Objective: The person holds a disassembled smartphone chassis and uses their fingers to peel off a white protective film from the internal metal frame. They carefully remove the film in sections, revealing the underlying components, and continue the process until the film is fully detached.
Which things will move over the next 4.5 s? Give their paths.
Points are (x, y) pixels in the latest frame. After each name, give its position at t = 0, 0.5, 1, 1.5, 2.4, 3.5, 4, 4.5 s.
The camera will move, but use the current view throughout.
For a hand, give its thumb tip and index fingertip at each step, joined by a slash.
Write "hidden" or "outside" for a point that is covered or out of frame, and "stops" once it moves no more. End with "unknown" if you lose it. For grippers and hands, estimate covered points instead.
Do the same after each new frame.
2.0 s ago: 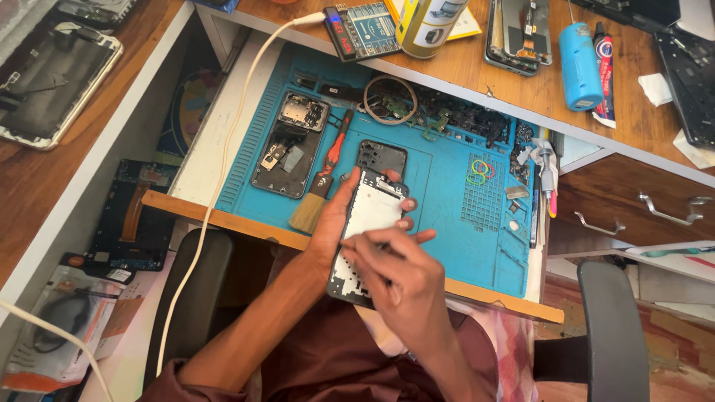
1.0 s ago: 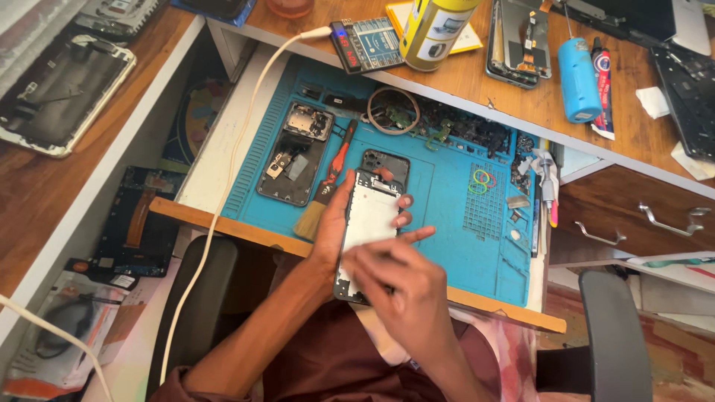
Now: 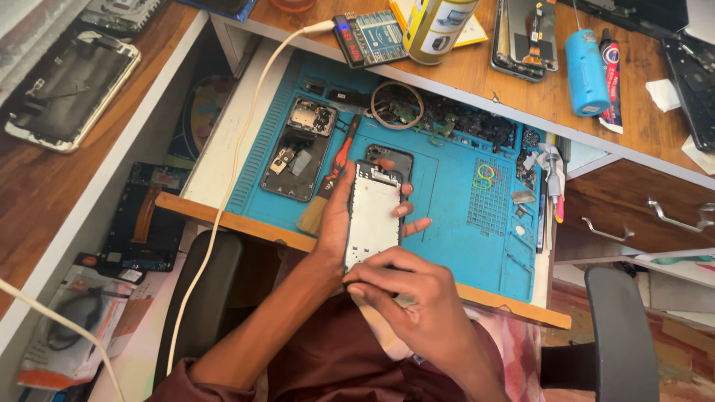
small black scraper blade: (349, 280) (382, 217) (363, 213) (363, 216) (369, 225) (363, 230) (365, 215) (360, 231)
left hand: (350, 162)/(389, 168) (357, 165)/(413, 166) (355, 164)/(412, 167) (355, 165)/(411, 169) (361, 171)/(412, 180) (359, 167)/(417, 172) (360, 166)/(417, 171) (358, 168)/(407, 181)
right hand: (356, 292)/(353, 275) (387, 227)/(394, 202) (370, 221)/(374, 206) (368, 225)/(372, 209) (380, 231)/(372, 217) (370, 235)/(366, 221) (373, 225)/(374, 208) (366, 237)/(366, 222)

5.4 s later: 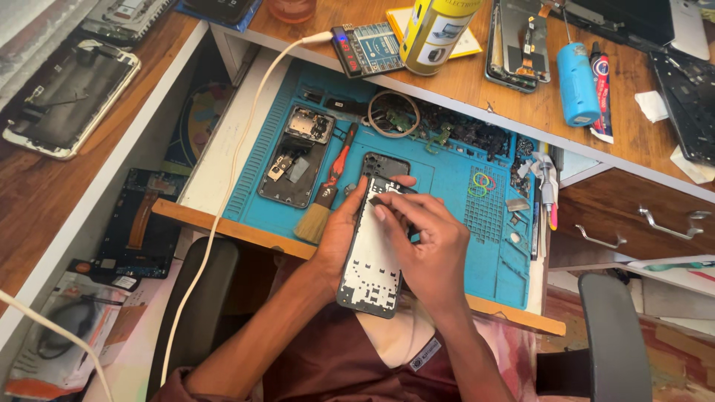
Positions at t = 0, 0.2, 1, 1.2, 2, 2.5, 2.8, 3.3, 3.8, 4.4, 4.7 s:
black phone chassis with silver plate: (377, 247) (374, 244) (369, 246) (375, 247) (367, 242) (367, 244) (370, 243) (369, 242) (370, 241) (366, 237) (364, 234)
small black scraper blade: (375, 201) (372, 198) (356, 231) (376, 204) (347, 245) (352, 238) (356, 241) (356, 239) (350, 246) (348, 251) (341, 279)
left hand: (362, 175)/(409, 183) (361, 174)/(409, 182) (356, 173)/(397, 187) (363, 174)/(402, 183) (350, 170)/(394, 178) (350, 173)/(394, 181) (351, 172)/(396, 182) (351, 174)/(393, 183) (350, 173)/(390, 183) (345, 170)/(381, 179) (342, 170)/(377, 180)
right hand: (379, 211)/(385, 188) (376, 208)/(381, 186) (363, 240)/(362, 225) (381, 211)/(384, 195) (352, 255)/(352, 238) (357, 248)/(360, 229) (361, 247)/(362, 232) (360, 248)/(361, 228) (354, 254)/(356, 236) (354, 260)/(353, 245) (350, 286)/(346, 272)

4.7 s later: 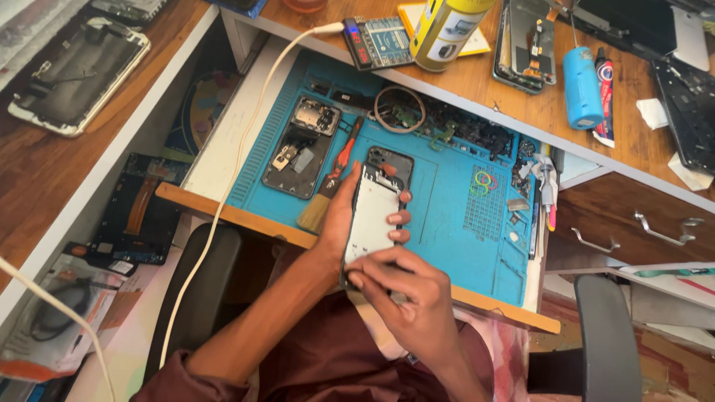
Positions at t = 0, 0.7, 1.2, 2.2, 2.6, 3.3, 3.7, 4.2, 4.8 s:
small black scraper blade: (350, 271) (348, 286) (362, 246) (359, 241) (356, 240) (351, 290) (366, 237) (362, 224) (360, 223)
left hand: (352, 164)/(388, 174) (349, 155)/(382, 169) (352, 155)/(395, 168) (353, 159)/(398, 172) (353, 160)/(394, 173) (353, 162)/(388, 175) (352, 159)/(403, 170) stops
right hand: (358, 280)/(355, 265) (358, 293)/(352, 278) (366, 256)/(368, 240) (363, 251)/(365, 232) (362, 249)/(365, 233) (362, 301)/(356, 283) (371, 246)/(377, 229) (367, 233)/(373, 215) (366, 232)/(370, 215)

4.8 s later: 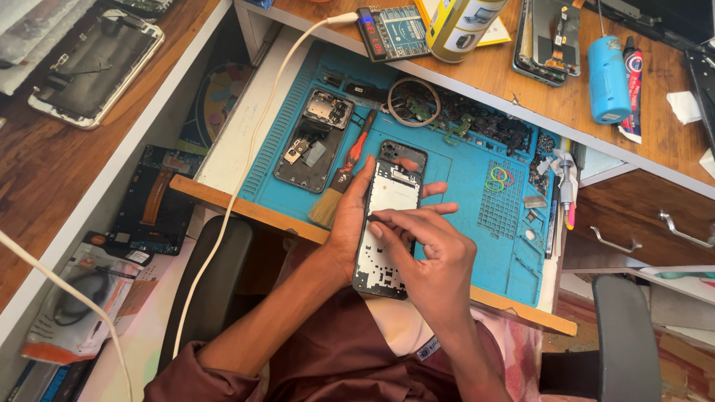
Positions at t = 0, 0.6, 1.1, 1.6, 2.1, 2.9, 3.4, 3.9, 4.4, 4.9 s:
black phone chassis with silver plate: (387, 229) (384, 227) (381, 223) (386, 225) (387, 230) (392, 245) (418, 240) (429, 202) (448, 233) (438, 234)
small black scraper blade: (372, 218) (374, 211) (361, 237) (359, 276) hidden hidden hidden hidden (470, 202) (426, 193)
left hand: (367, 154)/(412, 168) (366, 157)/(406, 170) (359, 155)/(397, 168) (369, 158)/(407, 171) (369, 155)/(424, 159) (397, 166)/(448, 161) (408, 178)/(457, 176) (456, 252)/(443, 168) (457, 276)/(450, 199) (452, 270)/(443, 201)
right hand: (378, 227)/(382, 210) (378, 219)/(383, 202) (367, 248)/(368, 232) (377, 277)/(366, 265) (595, 212)/(585, 206) (503, 213)/(495, 208) (483, 218)/(464, 216) (491, 209)/(485, 209) (475, 200)/(481, 187) (431, 205)/(437, 187)

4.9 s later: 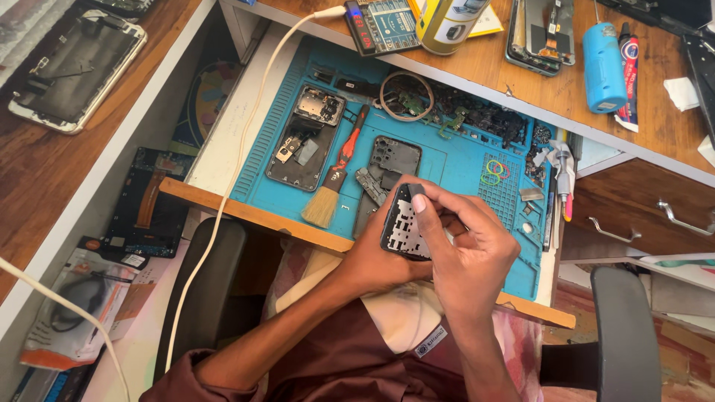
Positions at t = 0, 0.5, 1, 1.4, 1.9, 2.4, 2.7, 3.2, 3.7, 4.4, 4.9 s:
small black scraper blade: (416, 190) (407, 192) (398, 199) (414, 194) (412, 194) (397, 196) (404, 196) (411, 193) (401, 198) (406, 191) (400, 200)
left hand: (446, 267)/(434, 196) (437, 256)/(433, 199) (438, 249)/(426, 200) (436, 254)/(428, 202) (437, 255)/(427, 201) (434, 255)/(424, 205) (433, 255)/(422, 203) (437, 253)/(428, 199) (436, 271)/(429, 206) stops
right hand: (421, 202)/(427, 183) (411, 201)/(421, 186) (403, 207)/(411, 190) (415, 205)/(423, 187) (412, 204)/(422, 185) (401, 203)/(409, 185) (406, 205)/(412, 185) (412, 204)/(421, 184) (405, 209)/(409, 189) (408, 197)/(416, 178) (405, 206)/(408, 190)

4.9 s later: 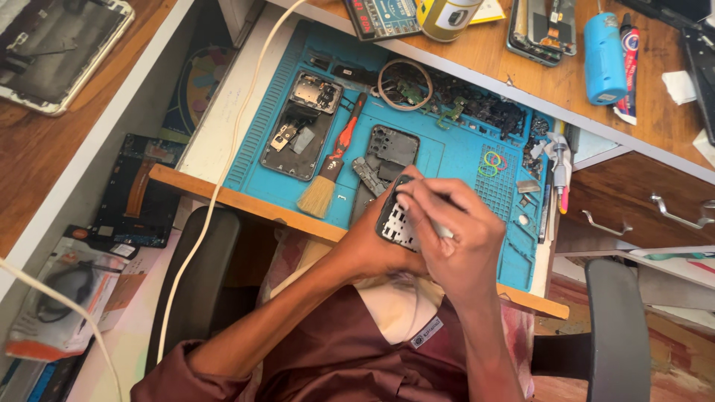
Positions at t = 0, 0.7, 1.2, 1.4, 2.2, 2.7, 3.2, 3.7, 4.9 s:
small black scraper blade: (401, 191) (438, 180) (430, 181) (426, 181) (411, 183) (409, 181) (397, 193) (400, 187) (406, 186)
right hand: (406, 197)/(409, 180) (434, 193)/(436, 169) (665, 216)/(653, 209) (698, 244)/(682, 248) (417, 193)/(424, 174) (412, 191)/(419, 170) (401, 199)/(405, 179) (405, 193)/(409, 175) (410, 195)/(416, 175)

